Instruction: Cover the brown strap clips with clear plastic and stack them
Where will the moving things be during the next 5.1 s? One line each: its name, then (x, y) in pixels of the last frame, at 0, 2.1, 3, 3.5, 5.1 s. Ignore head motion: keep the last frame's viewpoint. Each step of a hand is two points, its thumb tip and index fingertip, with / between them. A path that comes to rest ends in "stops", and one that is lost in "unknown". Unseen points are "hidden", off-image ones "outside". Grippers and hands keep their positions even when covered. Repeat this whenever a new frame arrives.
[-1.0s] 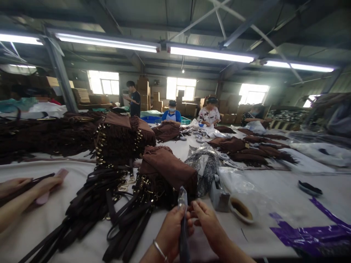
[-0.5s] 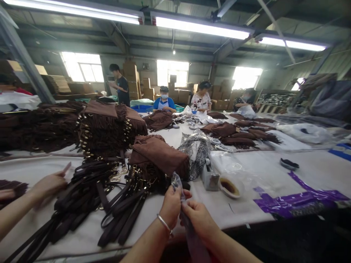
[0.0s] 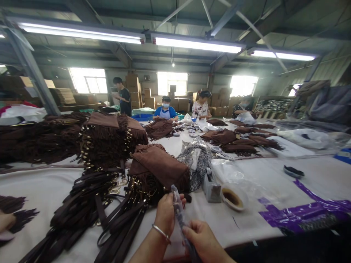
brown strap with clip in clear plastic: (179, 210) (165, 209) (162, 211) (162, 212) hidden
left hand: (175, 192)/(177, 195) (166, 212)/(172, 220) (163, 216)/(169, 220) (165, 217)/(169, 226) unknown
right hand: (181, 225)/(186, 233) (178, 227)/(178, 242) (159, 201)/(165, 212) (162, 210)/(164, 213) (215, 178)/(215, 183)

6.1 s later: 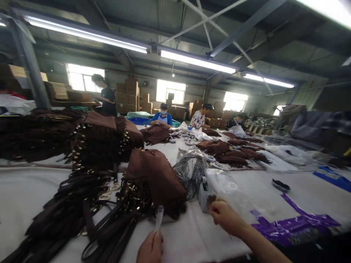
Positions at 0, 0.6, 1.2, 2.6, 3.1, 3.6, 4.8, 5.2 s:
brown strap with clip in clear plastic: hidden (156, 232) (156, 232) hidden hidden (170, 247) (171, 259) (165, 242)
brown fringed pouch: (163, 180) (163, 180) (163, 180) hidden hidden (165, 189) stops
right hand: (213, 212)/(213, 218) (161, 232)/(159, 240) (163, 234)/(161, 244) unknown

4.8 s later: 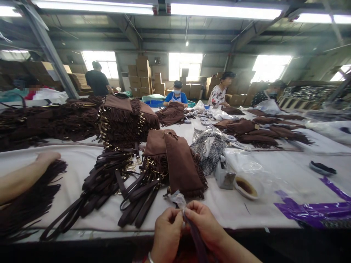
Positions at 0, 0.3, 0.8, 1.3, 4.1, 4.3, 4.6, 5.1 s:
brown strap with clip in clear plastic: (188, 219) (182, 206) (184, 205) (193, 199) hidden (208, 211) (195, 215) (200, 218)
brown fringed pouch: (183, 165) (184, 164) (184, 165) (187, 164) hidden (193, 165) (190, 167) (190, 168)
left hand: (184, 210)/(185, 217) (182, 211)/(186, 216) (186, 219)/(193, 212) (184, 191)/(182, 201) unknown
right hand: (184, 210)/(188, 213) (187, 210)/(187, 213) (187, 211)/(186, 213) (202, 201)/(199, 198) (243, 196)/(237, 190) (218, 207)/(216, 204) (196, 195)/(194, 201) (198, 202)/(205, 213)

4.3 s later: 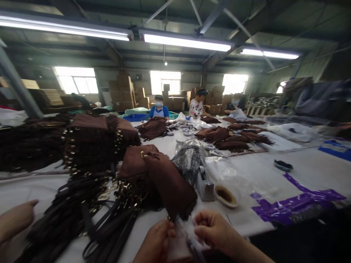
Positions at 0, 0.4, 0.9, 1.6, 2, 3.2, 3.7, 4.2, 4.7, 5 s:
brown strap with clip in clear plastic: (188, 237) (174, 247) (180, 249) (179, 251) (178, 250) (163, 236) (160, 228) (165, 228) (159, 232) (160, 233)
left hand: (169, 216)/(175, 230) (174, 240)/(176, 232) (164, 228)/(169, 239) (171, 224)/(173, 228) (174, 227)/(174, 230) (157, 222)/(153, 231) (163, 214)/(161, 231) unknown
right hand: (197, 230)/(196, 226) (174, 220)/(173, 228) (177, 228)/(185, 241) (177, 254)/(181, 262) (175, 250)/(178, 262) (162, 233)/(165, 241) (165, 223)/(164, 231) (173, 226)/(167, 229) (162, 230)/(164, 235) (163, 230)/(164, 235)

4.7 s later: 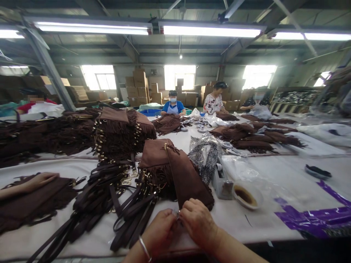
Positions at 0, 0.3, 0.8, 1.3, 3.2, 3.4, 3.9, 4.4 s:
brown strap with clip in clear plastic: (179, 218) (179, 219) (198, 245) (201, 251) (189, 233) (189, 238) (191, 245) (187, 244)
brown fringed pouch: (188, 180) (188, 181) (188, 179) (188, 182) (189, 188) stops
left hand: (180, 212)/(175, 220) (180, 214)/(177, 226) (177, 221)/(181, 225) (176, 216)/(176, 230) (179, 220)/(179, 232) (179, 222)/(181, 234) (172, 233)/(176, 236) (167, 235)/(174, 231)
right hand: (181, 216)/(183, 221) (182, 217)/(183, 221) (179, 217)/(176, 217) (179, 221)/(182, 225) (219, 203)/(220, 212) (193, 229)/(192, 240) (178, 223)/(179, 233) (180, 230)/(179, 240)

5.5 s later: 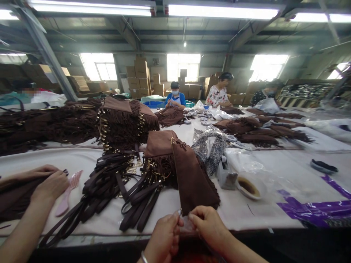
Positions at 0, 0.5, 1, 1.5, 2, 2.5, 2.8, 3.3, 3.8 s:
brown strap with clip in clear plastic: (186, 223) (189, 232) (195, 226) (192, 230) (194, 231) (194, 231) (195, 231) (193, 234) (190, 236)
left hand: (179, 207)/(182, 223) (190, 235)/(191, 241) (184, 217)/(186, 225) (180, 219)/(179, 226) (178, 216)/(177, 221) (181, 218)/(179, 225) (174, 221)/(179, 228) (177, 220)/(179, 226) (182, 212)/(179, 225)
right hand: (190, 217)/(190, 225) (185, 219)/(186, 224) (187, 219)/(186, 223) (182, 216)/(187, 225) (184, 221)/(191, 226) (185, 218)/(192, 225) (186, 219)/(194, 225) (182, 222)/(189, 226) (183, 220)/(188, 226)

